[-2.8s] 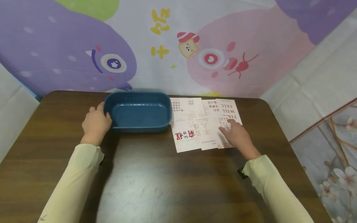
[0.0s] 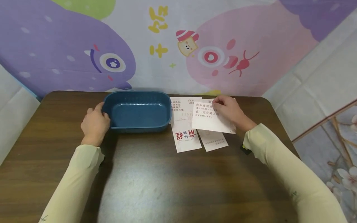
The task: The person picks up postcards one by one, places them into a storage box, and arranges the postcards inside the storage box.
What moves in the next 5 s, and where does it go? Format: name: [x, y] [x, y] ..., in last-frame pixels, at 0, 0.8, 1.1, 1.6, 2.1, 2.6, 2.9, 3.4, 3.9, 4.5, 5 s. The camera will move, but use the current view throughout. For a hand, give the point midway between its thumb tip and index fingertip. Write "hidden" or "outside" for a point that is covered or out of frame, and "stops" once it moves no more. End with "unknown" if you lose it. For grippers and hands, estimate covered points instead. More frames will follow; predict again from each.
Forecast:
white postcard with lines of red text: [214, 117] [193, 114] [187, 112] [177, 109] [167, 106] [156, 106] [152, 107] [146, 108] [142, 110] [141, 114] [141, 117]
right hand: [210, 105] [188, 102] [183, 100] [174, 96] [165, 95] [154, 95] [151, 95] [144, 96] [142, 99] [141, 104] [139, 107]

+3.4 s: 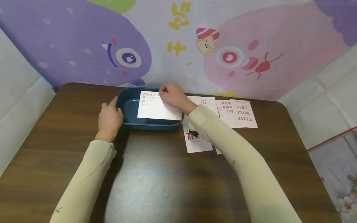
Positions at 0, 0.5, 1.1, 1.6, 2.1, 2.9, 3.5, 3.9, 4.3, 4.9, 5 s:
white postcard with lines of red text: [160, 106] [156, 108] [154, 112] [153, 114] stops
right hand: [158, 94] [155, 96] [154, 101] [152, 105] [153, 106] [153, 109] [153, 108] [158, 104] [161, 103] [174, 102] [177, 103]

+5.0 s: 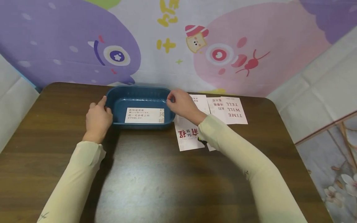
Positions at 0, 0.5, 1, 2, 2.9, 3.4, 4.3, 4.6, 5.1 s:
white postcard with large gold characters: [211, 145] [211, 145] [211, 145] [211, 145] [211, 145] [223, 131] [223, 131] [227, 129] [231, 124]
right hand: [167, 102] [181, 103] [195, 104] [218, 114] [221, 122] [218, 126] [217, 126] [220, 123] [223, 118]

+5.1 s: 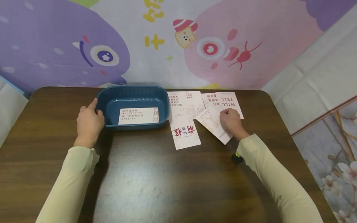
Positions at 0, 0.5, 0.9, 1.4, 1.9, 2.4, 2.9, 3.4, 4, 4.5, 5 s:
white postcard with large gold characters: [218, 123] [217, 116] [209, 113] [202, 111] [198, 109] [193, 108] [188, 107] [183, 107] [180, 106] [176, 105] [173, 104]
right hand: [218, 114] [213, 102] [200, 99] [192, 97] [189, 95] [185, 94] [179, 93] [175, 93] [170, 92] [167, 92] [164, 91]

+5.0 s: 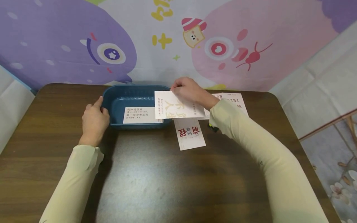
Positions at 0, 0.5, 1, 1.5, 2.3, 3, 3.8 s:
white postcard with large gold characters: [179, 105] [177, 105] [175, 105] [172, 105] [166, 104] [160, 104] [153, 104]
right hand: [170, 91] [168, 91] [167, 91] [164, 91] [158, 90] [152, 90] [145, 90]

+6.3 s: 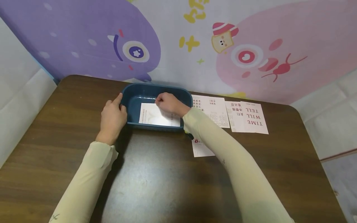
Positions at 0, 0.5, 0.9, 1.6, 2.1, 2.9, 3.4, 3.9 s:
right hand: [156, 103] [157, 106] [157, 107] [157, 108] [163, 103] [183, 99] [202, 108] [215, 120]

